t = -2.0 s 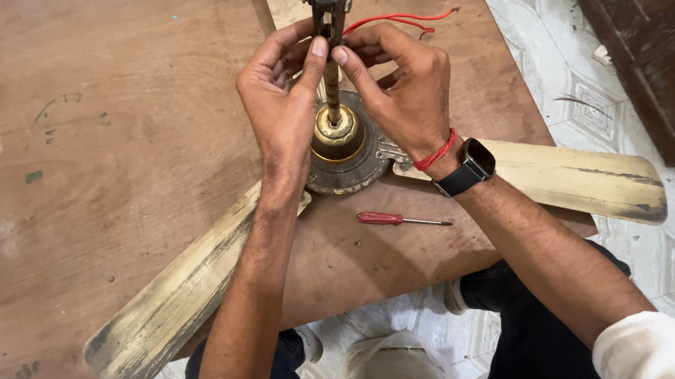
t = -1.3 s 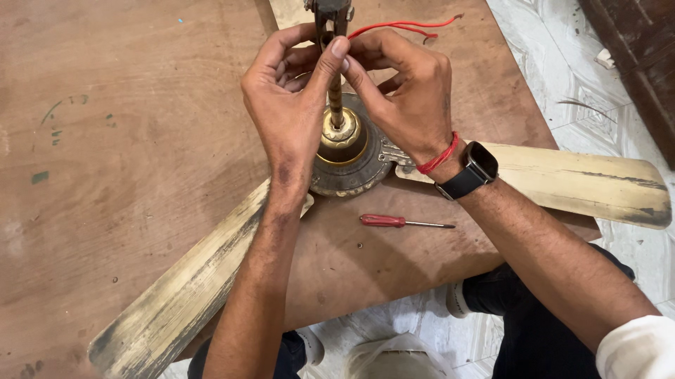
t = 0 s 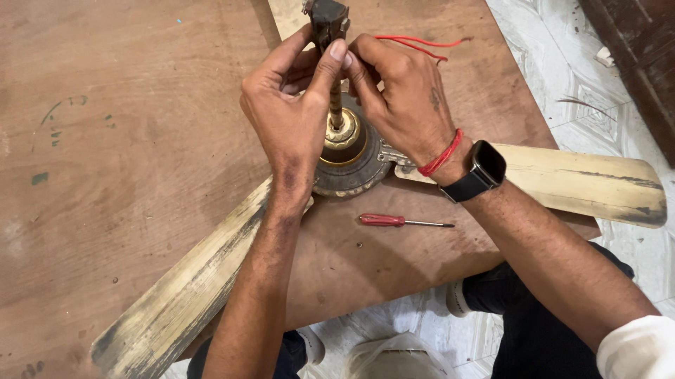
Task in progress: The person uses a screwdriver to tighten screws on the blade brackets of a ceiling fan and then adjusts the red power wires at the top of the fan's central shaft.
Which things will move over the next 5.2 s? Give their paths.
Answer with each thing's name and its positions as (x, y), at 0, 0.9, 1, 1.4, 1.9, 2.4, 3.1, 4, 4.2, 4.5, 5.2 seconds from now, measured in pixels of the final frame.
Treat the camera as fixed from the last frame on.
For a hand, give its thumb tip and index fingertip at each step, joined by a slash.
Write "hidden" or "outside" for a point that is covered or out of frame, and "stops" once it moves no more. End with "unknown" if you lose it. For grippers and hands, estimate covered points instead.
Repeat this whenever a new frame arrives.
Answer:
left hand: (337, 44)/(318, 20) (338, 41)/(315, 15) (336, 41)/(313, 18) (338, 43)/(318, 18) (337, 45)/(316, 23) (338, 46)/(317, 22) (335, 40)/(311, 16) (339, 44)/(315, 19) (338, 43)/(316, 16) (335, 45)/(312, 16) (334, 59)/(299, 7)
right hand: (347, 54)/(362, 68) (342, 55)/(352, 77) (348, 57)/(359, 55) (349, 62)/(360, 65) (348, 56)/(360, 60) (351, 61)/(362, 65) (346, 59)/(356, 50) (350, 56)/(363, 66) (348, 55)/(355, 61) (346, 59)/(358, 54) (344, 80)/(353, 29)

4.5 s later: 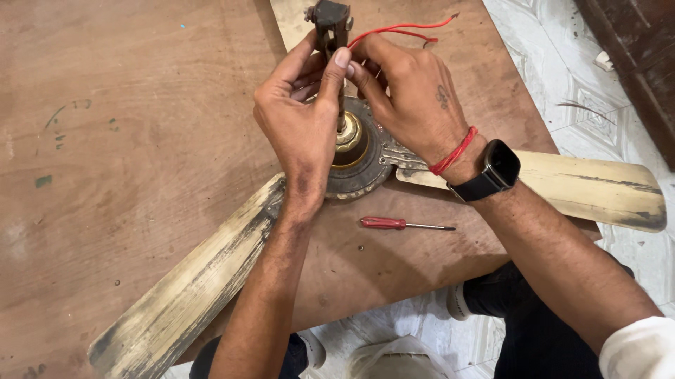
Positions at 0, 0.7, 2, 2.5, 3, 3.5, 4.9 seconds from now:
red-handled screwdriver: (405, 224) (405, 224) (400, 239) (416, 263) (434, 306) (426, 297) (427, 299)
left hand: (342, 53)/(320, 25) (340, 67)/(308, 17) (355, 243)/(349, 215) (374, 304)/(368, 282) (374, 294)/(363, 275) (370, 287)/(355, 256) (359, 280)/(361, 272)
right hand: (352, 67)/(363, 62) (349, 87)/(359, 38) (408, 231)/(404, 218) (421, 247)/(418, 238) (428, 253)/(431, 248) (418, 251)/(420, 243) (416, 256)/(417, 250)

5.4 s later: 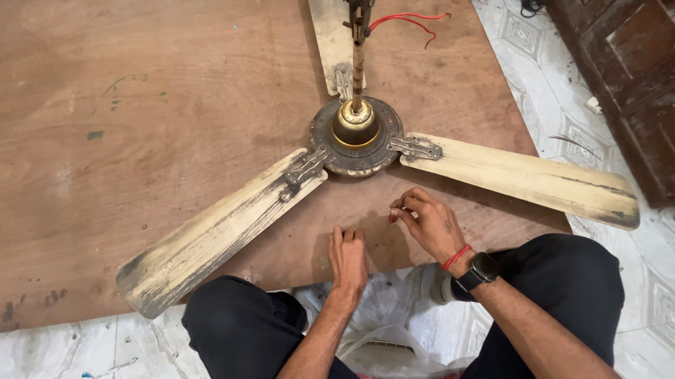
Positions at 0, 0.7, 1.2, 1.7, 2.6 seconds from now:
red-handled screwdriver: (399, 211) (402, 205) (387, 207) (383, 220) (384, 218)
left hand: (357, 249)/(361, 237) (375, 232)/(369, 226) (357, 213)/(356, 210) (348, 210)/(345, 203) (346, 213)/(344, 204)
right hand: (396, 211)/(396, 213) (399, 210)/(391, 200) (390, 217)/(382, 202) (384, 225)/(375, 215) (384, 224)/(379, 215)

